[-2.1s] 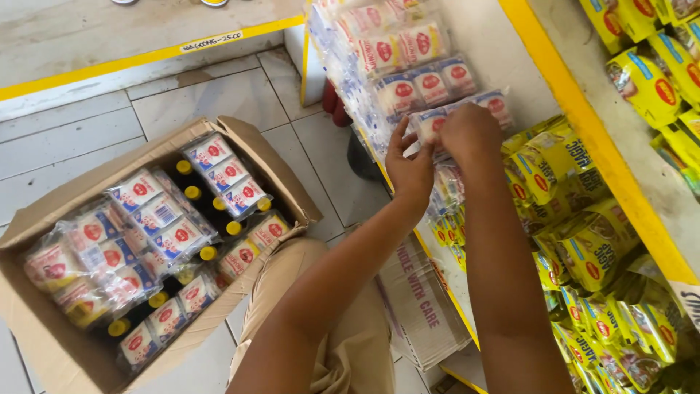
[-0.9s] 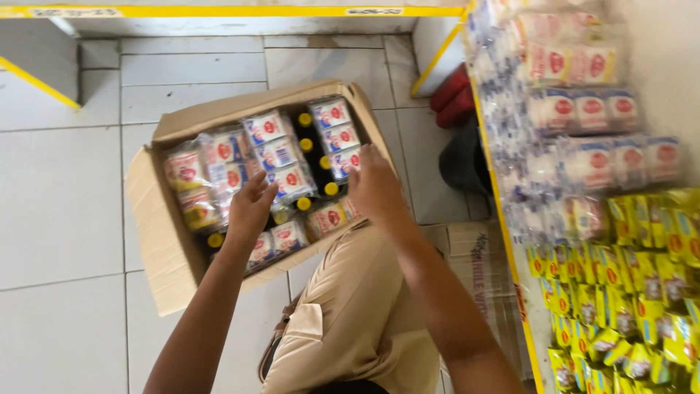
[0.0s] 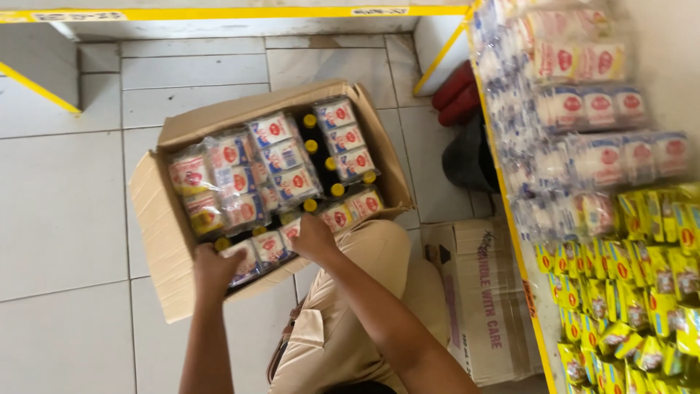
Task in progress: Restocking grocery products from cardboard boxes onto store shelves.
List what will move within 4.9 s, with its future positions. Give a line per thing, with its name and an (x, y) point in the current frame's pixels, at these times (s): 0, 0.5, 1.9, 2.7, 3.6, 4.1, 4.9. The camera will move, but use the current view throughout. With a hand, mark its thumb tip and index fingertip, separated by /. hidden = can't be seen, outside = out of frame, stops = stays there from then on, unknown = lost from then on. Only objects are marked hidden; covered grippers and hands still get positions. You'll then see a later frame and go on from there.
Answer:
blue and white seasoning multipack: (269, 247) (356, 185) (609, 94) (600, 109) stops
yellow and white seasoning multipack: (352, 211) (352, 211) (352, 211) (342, 216) (337, 220) (393, 171) (577, 59)
left hand: (243, 254)/(206, 247) (298, 192)/(293, 172) (552, 110)/(534, 82) (319, 206)/(316, 213) (321, 220)/(319, 221) (357, 188)/(355, 177) (533, 65)/(521, 56)
right hand: (291, 238)/(304, 227) (391, 180)/(403, 150) (595, 106)/(606, 112) (356, 187)/(362, 185) (351, 212)/(364, 202) (428, 160)/(431, 147) (606, 53)/(635, 43)

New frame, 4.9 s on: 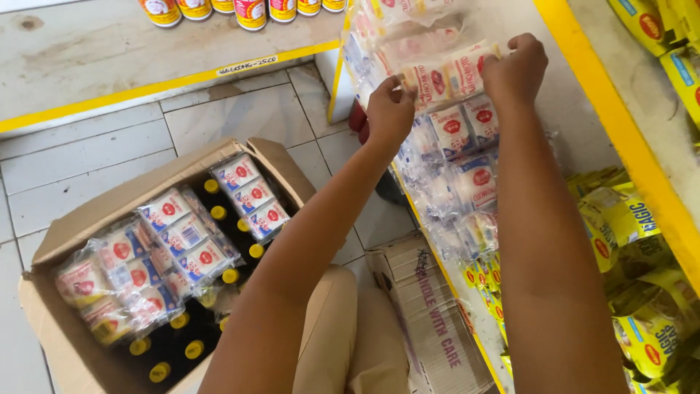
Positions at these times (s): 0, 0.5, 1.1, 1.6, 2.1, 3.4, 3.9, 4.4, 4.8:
yellow and white seasoning multipack: (451, 77) (454, 82) (444, 90) stops
yellow and white seasoning multipack: hidden hidden (266, 282) (272, 281) (267, 278) (423, 29) (421, 44) (426, 35) (426, 35)
left hand: (412, 89)/(401, 79) (410, 98)/(386, 91) (246, 268)/(250, 275) (252, 284)/(260, 284) (255, 286)/(256, 292) (383, 65)/(378, 46) (365, 84)/(350, 71) (258, 205)/(244, 196) (255, 238)/(249, 231)
right hand: (485, 59)/(509, 44) (482, 76)/(503, 53) (268, 242)/(274, 233) (295, 271)/(300, 262) (278, 271)/(288, 260) (481, 29)/(480, 7) (461, 51)/(463, 28) (278, 177)/(277, 158) (271, 232)/(262, 211)

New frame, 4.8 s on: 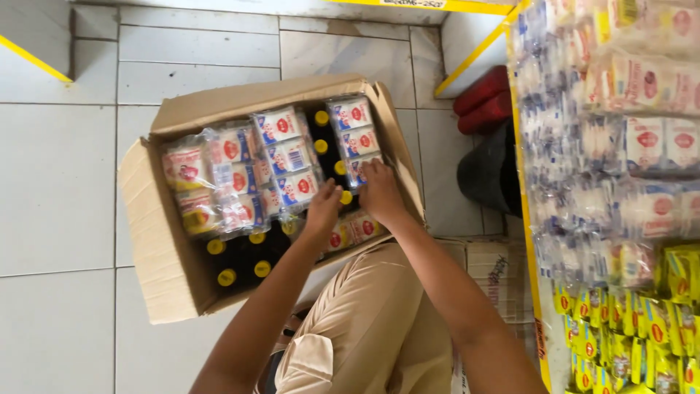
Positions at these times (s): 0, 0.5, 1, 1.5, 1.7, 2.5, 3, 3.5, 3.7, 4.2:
blue and white seasoning multipack: (358, 142) (347, 173) (347, 186) (443, 166) (596, 176) (678, 210) (666, 207) stops
blue and white seasoning multipack: (288, 158) (288, 158) (288, 158) (288, 158) (288, 158) (288, 158) (288, 158) (268, 157) (263, 148) (269, 172)
left hand: (338, 188)/(330, 180) (346, 212)/(334, 204) (339, 217)/(321, 197) (424, 216)/(408, 172) (535, 215)/(541, 161) (637, 221)/(646, 179) (505, 178)/(484, 143) (264, 180)/(250, 178) (269, 182)/(250, 178) (268, 199)/(268, 195)
right hand: (361, 187)/(359, 164) (355, 196)/(377, 164) (347, 214)/(355, 187) (442, 228)/(464, 189) (556, 237)/(622, 211) (634, 241)/(666, 225) (564, 216)/(593, 198) (293, 181)/(295, 162) (272, 176)/(276, 148) (282, 205)/(294, 180)

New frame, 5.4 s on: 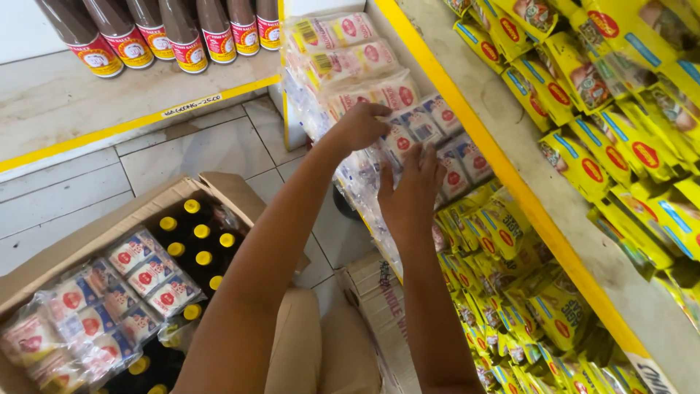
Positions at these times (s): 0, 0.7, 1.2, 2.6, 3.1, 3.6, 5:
blue and white seasoning multipack: (421, 125) (401, 142) stops
blue and white seasoning multipack: (151, 274) (151, 274) (151, 274) (194, 239) (418, 141) (437, 162) hidden
blue and white seasoning multipack: (85, 325) (85, 325) (85, 325) (85, 325) (85, 325) (85, 325) (124, 310)
left hand: (387, 130)/(390, 114) (343, 134)/(333, 111) (141, 290)/(123, 285) (189, 270)/(173, 256) (370, 176)/(379, 148) (396, 176)/(401, 168) (155, 339)/(151, 347)
right hand: (385, 164)/(417, 142) (361, 170)/(382, 141) (169, 265)/(159, 233) (213, 276)/(216, 255) (372, 208)/(401, 181) (395, 206)/(421, 186) (130, 301)/(138, 283)

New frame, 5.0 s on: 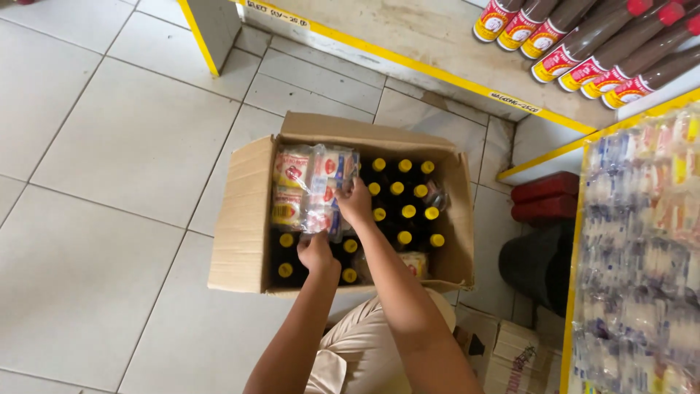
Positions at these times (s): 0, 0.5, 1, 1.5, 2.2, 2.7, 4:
blue and white seasoning multipack: (329, 193) (359, 195) (589, 202) outside outside stops
blue and white seasoning multipack: hidden (341, 187) (341, 187) (341, 187) (341, 187) (338, 185) (542, 156)
left hand: (324, 230)/(314, 231) (353, 235)/(327, 226) (512, 242)/(494, 208) (687, 250)/(688, 216) (662, 239)/(652, 187) (342, 217)/(320, 217) (501, 194)/(492, 178)
right hand: (336, 189)/(348, 182) (366, 194)/(372, 185) (544, 229)/(615, 215) outside outside (388, 184)/(406, 153) (539, 194)/(546, 172)

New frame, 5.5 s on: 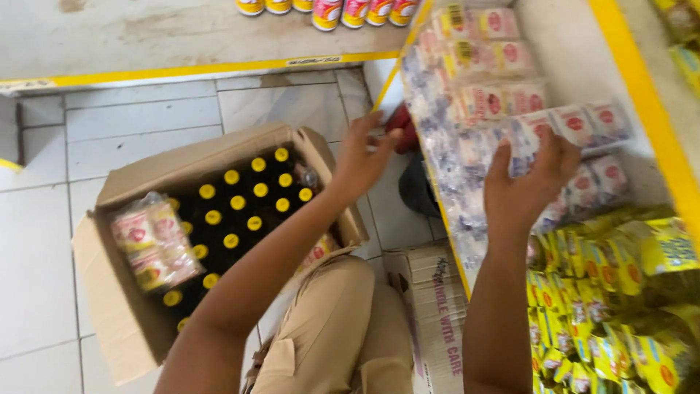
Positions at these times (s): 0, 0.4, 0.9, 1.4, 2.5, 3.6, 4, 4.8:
blue and white seasoning multipack: (571, 129) hidden hidden hidden (562, 101) (562, 101) hidden hidden
yellow and white seasoning multipack: (142, 250) (142, 250) (165, 241) (167, 243) (465, 36) (481, 13) stops
left hand: (396, 135)/(382, 113) (205, 219)/(180, 222) (180, 266)/(184, 267) (180, 266)/(173, 270) (441, 49)/(432, 36) (381, 61)/(375, 61) (208, 227)/(177, 238) (180, 263)/(168, 270)
right hand: (507, 146)/(543, 130) (263, 202)/(265, 176) (188, 241)/(191, 230) (191, 243)/(192, 237) (475, 49)/(488, 39) (439, 68)/(481, 52) (234, 191)/(235, 173) (195, 237)/(198, 233)

